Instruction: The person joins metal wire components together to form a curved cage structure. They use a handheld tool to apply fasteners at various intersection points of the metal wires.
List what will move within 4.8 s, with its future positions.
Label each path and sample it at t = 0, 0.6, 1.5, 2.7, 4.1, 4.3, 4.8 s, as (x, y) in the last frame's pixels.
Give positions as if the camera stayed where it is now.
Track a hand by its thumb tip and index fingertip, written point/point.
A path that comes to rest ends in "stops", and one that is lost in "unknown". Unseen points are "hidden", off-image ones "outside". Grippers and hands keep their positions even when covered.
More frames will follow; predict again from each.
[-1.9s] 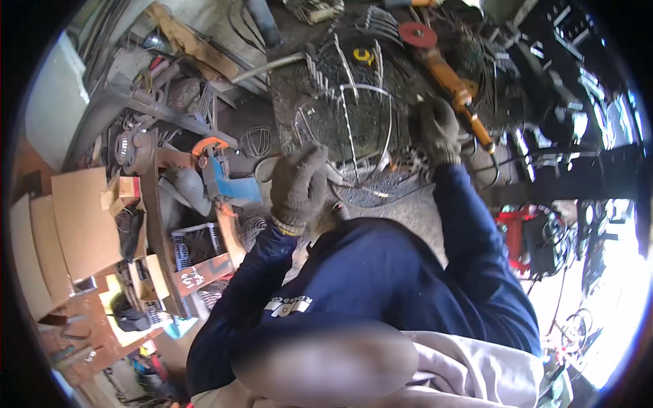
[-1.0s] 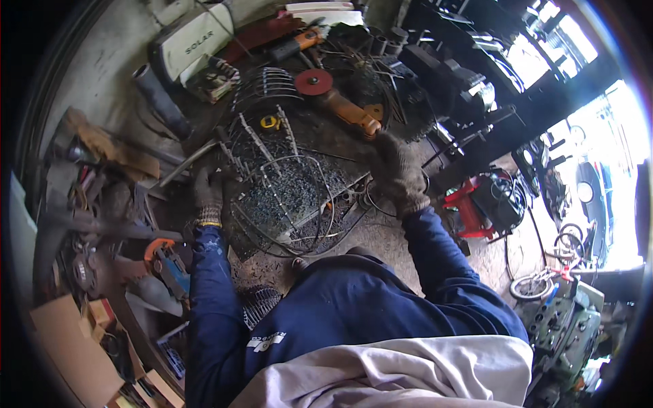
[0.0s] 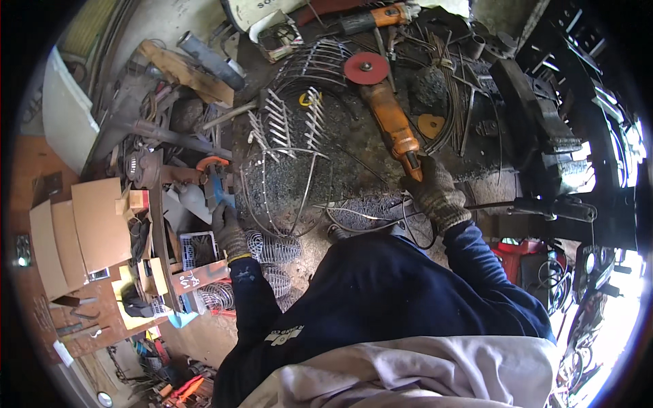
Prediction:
left hand: (229, 208)/(225, 201) (241, 189)/(235, 184) (247, 189)/(239, 184) (248, 187)/(240, 183) (261, 192)/(247, 179) stops
right hand: (404, 181)/(417, 159) (404, 186)/(428, 161) (392, 171)/(415, 140) (344, 170)/(350, 154) (345, 169)/(351, 154) (344, 170)/(351, 156) (358, 138)/(375, 111)

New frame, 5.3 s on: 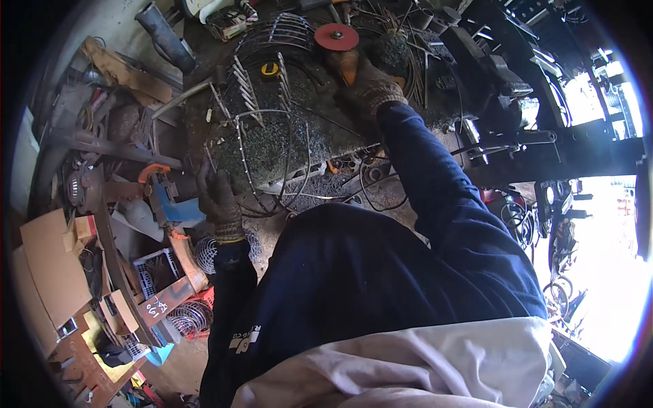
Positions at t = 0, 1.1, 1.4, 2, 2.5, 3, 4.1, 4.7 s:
orange angle grinder with red disc: (353, 75) (373, 87) stops
curved metal wire: hidden hidden hidden hidden hidden (417, 34) (429, 19) (240, 133)
right hand: (345, 79)/(355, 58) (379, 66)/(396, 68) (408, 68)/(419, 71) (407, 72)/(416, 76) (417, 66)/(418, 68) (422, 48)/(419, 45) (451, 59)/(453, 38) (284, 118)/(277, 102)

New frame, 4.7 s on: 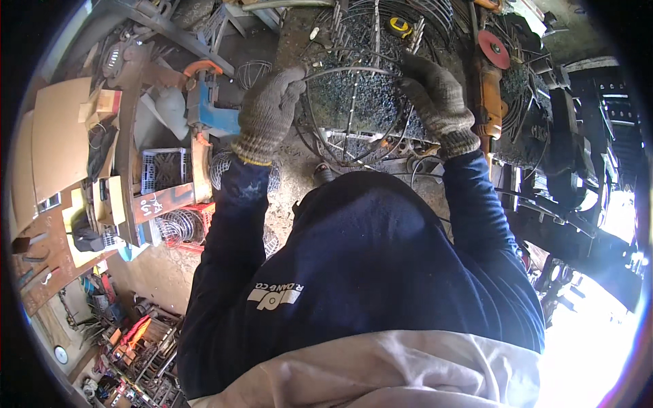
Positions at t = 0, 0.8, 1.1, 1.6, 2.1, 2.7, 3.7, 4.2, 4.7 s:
curved metal wire: (352, 68) (363, 64) (360, 64) (360, 63) (356, 74) (362, 73) (358, 70) (358, 69) (386, 61)
left hand: (302, 85)/(299, 72) (292, 101)/(287, 88) (286, 97)/(279, 86) (291, 84)/(282, 72) (283, 88)/(284, 72) (291, 90)/(284, 80) (290, 86)/(283, 77) (286, 84)/(279, 75) (282, 73)/(279, 61)
right hand: (405, 80)/(404, 61) (425, 111)/(428, 99) (422, 109)/(422, 97) (413, 101)/(418, 91) (418, 107)/(423, 95) (415, 108)/(421, 98) (413, 107)/(419, 99) (408, 107)/(413, 98) (431, 130)/(433, 111)

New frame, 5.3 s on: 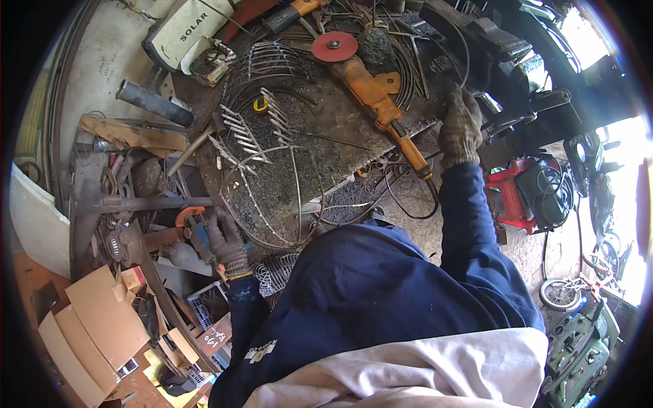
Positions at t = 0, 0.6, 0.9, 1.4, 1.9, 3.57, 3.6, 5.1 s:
curved metal wire: (463, 43) (427, 42) hidden hidden hidden hidden hidden hidden
curved metal wire: hidden hidden hidden hidden (409, 31) (261, 156) stops
left hand: (226, 214)/(217, 207) (235, 215)/(224, 208) (235, 217)/(225, 212) (236, 216)/(228, 210) (235, 215)/(228, 210) (232, 203)/(223, 195) (231, 203)/(223, 195) (236, 206)/(228, 203)
right hand: (452, 86)/(450, 89) (424, 77)/(439, 73) (415, 60)/(421, 55) (410, 58)/(421, 56) (420, 36)/(427, 35) (328, 148)/(328, 139) (327, 150)/(326, 140) (322, 151)/(325, 140)

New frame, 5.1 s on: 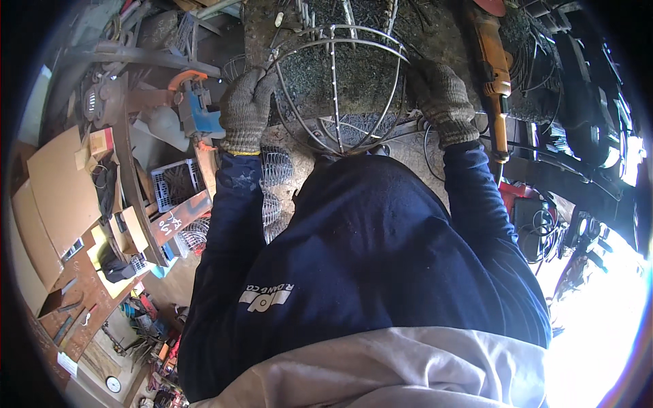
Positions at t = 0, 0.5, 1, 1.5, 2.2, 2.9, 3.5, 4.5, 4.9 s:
curved metal wire: (339, 41) (340, 35) (346, 70) (385, 159) (347, 59) (334, 36) (340, 34) (335, 24) (331, 27)
left hand: (272, 79)/(260, 72) (275, 79)/(264, 70) (285, 108)/(276, 102) (285, 205)/(303, 201) (259, 95)/(267, 79) (254, 85)/(253, 63) (268, 77)/(256, 67) (250, 74)/(245, 62) (250, 76)/(245, 65)
right hand: (411, 70)/(413, 60) (408, 74)/(410, 64) (424, 100)/(408, 96) (476, 167)/(446, 169) (444, 93)/(424, 77) (433, 71)/(431, 58) (416, 69)/(416, 55) (409, 73)/(411, 62) (404, 72)/(412, 59)

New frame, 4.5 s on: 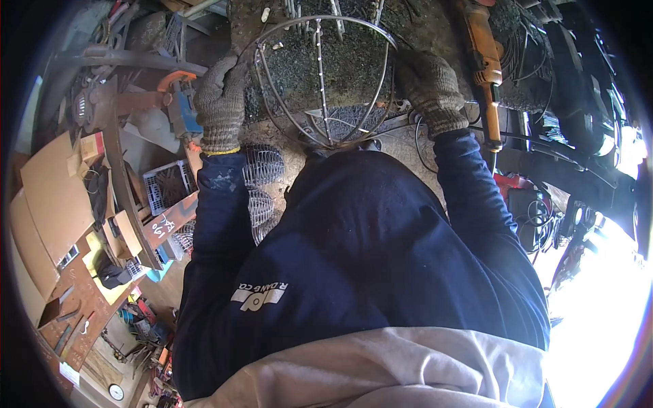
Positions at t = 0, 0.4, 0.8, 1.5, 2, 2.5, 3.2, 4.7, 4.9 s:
left hand: (237, 71)/(232, 59) (237, 73)/(232, 61) (239, 71)/(232, 60) (238, 69)/(230, 57) (238, 69)/(229, 58) (237, 68)/(228, 57) (249, 74)/(239, 68) (237, 69)/(230, 57) (232, 47)/(226, 32)

